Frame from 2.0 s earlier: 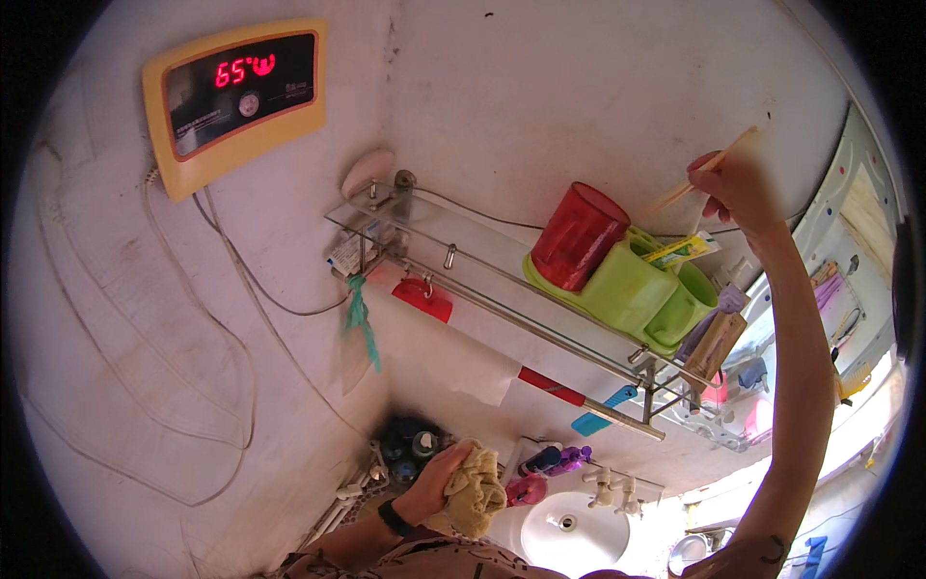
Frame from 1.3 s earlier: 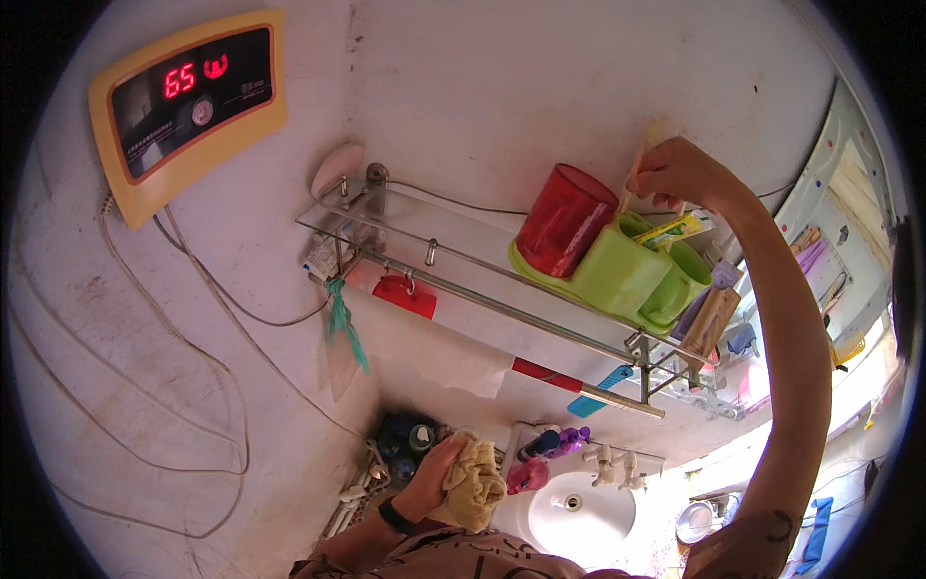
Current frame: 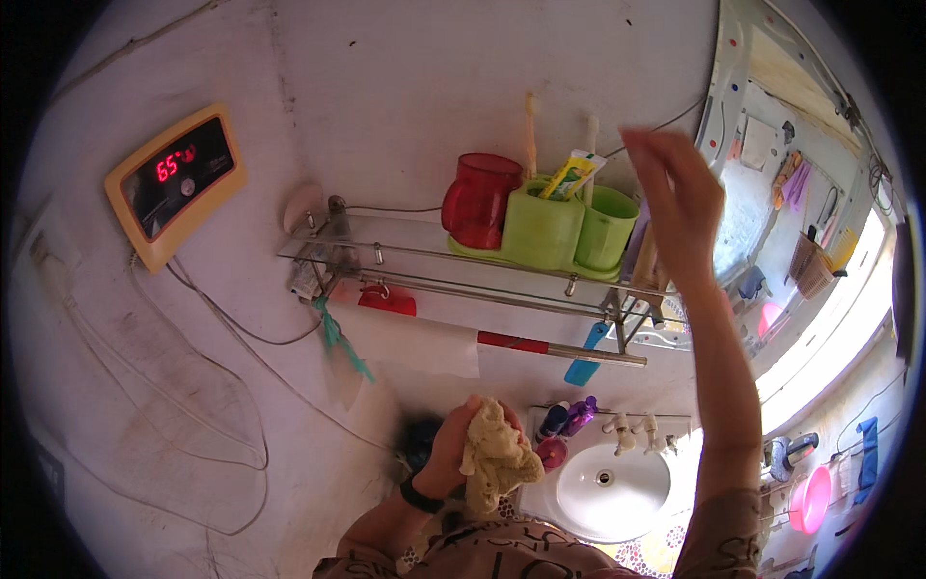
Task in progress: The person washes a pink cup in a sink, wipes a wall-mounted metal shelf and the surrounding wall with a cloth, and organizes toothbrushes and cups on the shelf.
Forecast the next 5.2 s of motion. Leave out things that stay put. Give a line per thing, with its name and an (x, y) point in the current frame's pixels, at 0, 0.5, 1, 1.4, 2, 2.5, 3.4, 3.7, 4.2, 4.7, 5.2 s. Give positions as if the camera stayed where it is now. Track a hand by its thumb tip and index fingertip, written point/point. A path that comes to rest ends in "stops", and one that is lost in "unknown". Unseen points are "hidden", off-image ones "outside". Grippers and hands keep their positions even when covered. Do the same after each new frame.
yellow cleaning cloth: (496, 455) (469, 459) (465, 463) (464, 470) (448, 459) (446, 349) (388, 230) (357, 233) (362, 221) (345, 236) (343, 234)
left hand: (472, 395)/(513, 417) (442, 411)/(473, 428) (438, 413)/(463, 425) (438, 423)/(461, 431) (408, 421)/(433, 417) (377, 363)/(388, 339) (326, 274)/(324, 255) (324, 277)/(326, 254) (323, 279)/(325, 256) stops
right hand: (628, 164)/(622, 141) (549, 96)/(550, 90) (545, 89)/(554, 87) (543, 85)/(546, 96) (507, 413)/(459, 371) (472, 351)/(447, 299) (382, 221)/(379, 216) (358, 212)/(359, 212) (349, 209)/(339, 201) (349, 225)/(335, 227) (351, 220)/(333, 228)

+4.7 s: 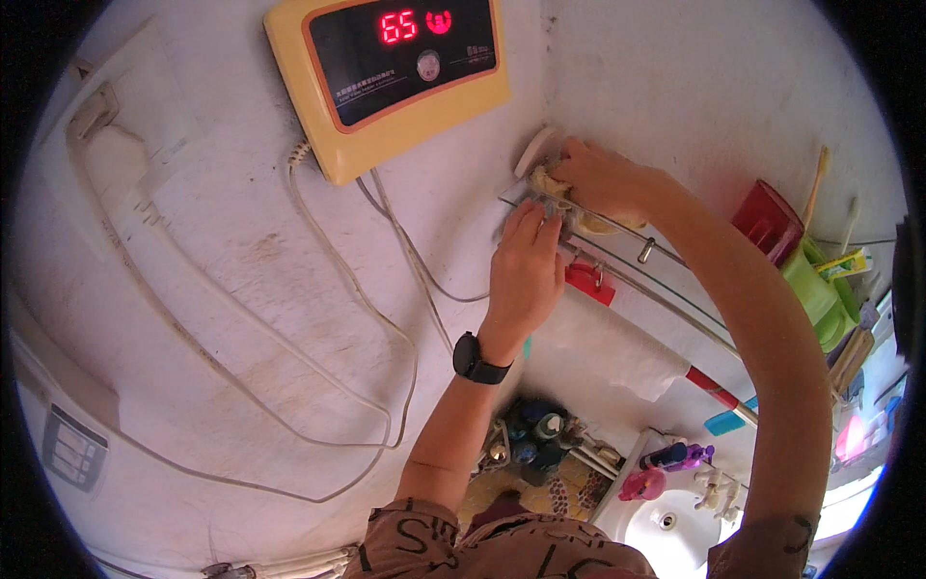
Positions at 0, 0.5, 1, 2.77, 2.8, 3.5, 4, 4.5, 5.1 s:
yellow cleaning cloth: (572, 200) (572, 198) (597, 177) (597, 299) (598, 292) (656, 280) (639, 287) (581, 303) (679, 429)
left hand: (548, 250)/(558, 219) (542, 252)/(558, 218) (539, 253)/(555, 218) (579, 246)/(603, 214) (578, 243)/(602, 212) (574, 245)/(601, 214) (570, 243)/(598, 215) (559, 238)/(594, 210) (659, 403)/(666, 360)
right hand: (582, 191)/(559, 185) (589, 186)/(560, 186) (608, 181)/(581, 176) (628, 279)/(606, 261) (626, 270)/(605, 251) (689, 266)/(674, 246) (661, 264)/(645, 246) (625, 269)/(599, 252) (716, 414)/(691, 390)

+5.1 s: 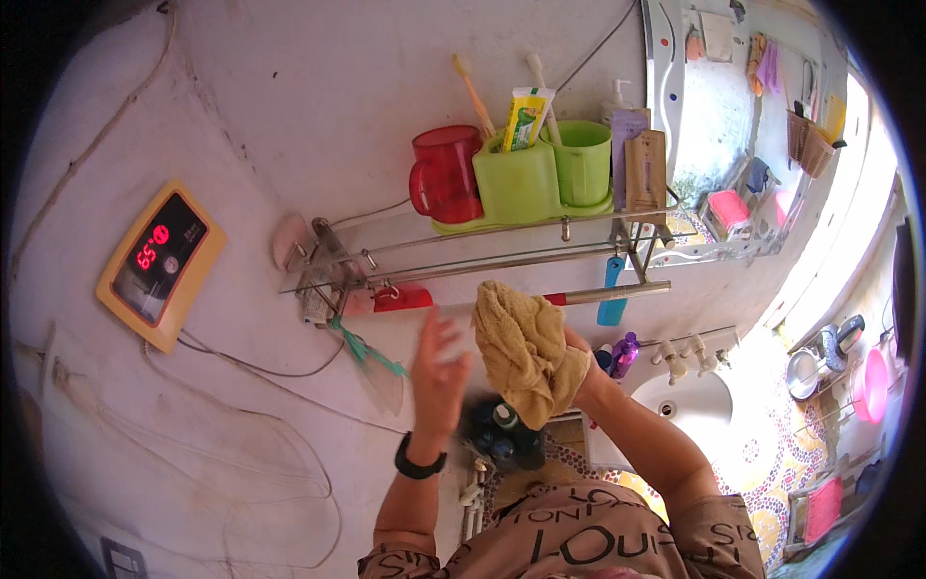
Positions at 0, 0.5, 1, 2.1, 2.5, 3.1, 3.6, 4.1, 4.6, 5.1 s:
yellow cleaning cloth: (527, 350) (565, 380) (564, 417) (554, 428) (592, 409) (657, 454) (680, 439) (678, 432) (659, 384) (691, 439)
green plastic mug: (582, 164) (582, 164) (582, 164) (582, 164) (582, 164) (586, 156) (572, 155) (578, 122) (592, 146) (571, 163)
white toothbrush: (544, 93) (544, 93) (544, 93) (544, 93) (544, 93) (545, 92) (530, 90) (597, 62) hidden hidden
flat brown package: (645, 175) (645, 175) (645, 175) (645, 175) (645, 175) (645, 175) (645, 175) (648, 248) hidden hidden
left hand: (462, 348)/(447, 312) (531, 385)/(541, 378) (511, 409)/(512, 403) (543, 417)/(545, 399) (586, 410)/(576, 395) (588, 170)/(565, 160) (571, 151)/(560, 176) (575, 122)/(572, 151) (574, 124)/(569, 147) (564, 139)/(559, 151)
right hand: (552, 316)/(512, 314) (607, 348)/(575, 348) (602, 387)/(576, 391) (584, 417)/(567, 372) (589, 416)/(586, 398) (673, 425)/(655, 427) (699, 406)/(672, 414) (691, 396)/(674, 364) (674, 350)/(656, 336) (708, 406)/(694, 403)

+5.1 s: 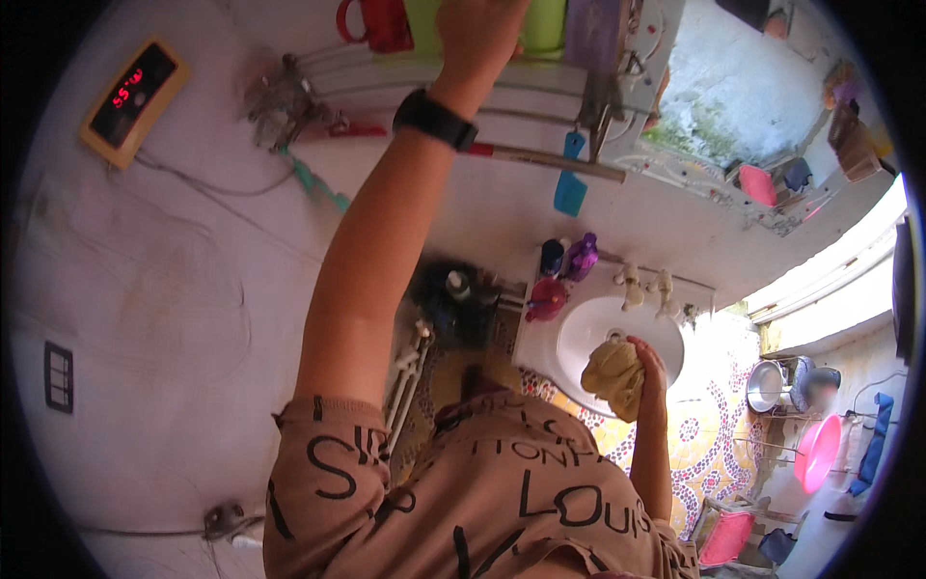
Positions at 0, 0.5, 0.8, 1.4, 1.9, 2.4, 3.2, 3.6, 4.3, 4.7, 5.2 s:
yellow cleaning cloth: (615, 376) (589, 379) (541, 397) (442, 387) (449, 406) (485, 411) (496, 417) (498, 419) (494, 413) (499, 418) (486, 416)
left hand: outside/(525, 6) (517, 19)/(484, 14) (410, 277)/(409, 272) (425, 375)/(441, 371) (434, 402)/(438, 398) (467, 410)/(472, 408) (478, 416)/(483, 413) (481, 415)/(488, 413) (479, 409)/(485, 408) (483, 416)/(488, 414) (473, 407)/(480, 409)
right hand: (644, 348)/(632, 338) (604, 347)/(590, 341) (553, 364)/(540, 363) (439, 360)/(436, 362) (425, 344)/(425, 344) (436, 288)/(438, 289) (434, 275)/(430, 274) (437, 305)/(428, 297) (435, 300)/(429, 290) (429, 287)/(424, 278) (430, 321)/(430, 321)

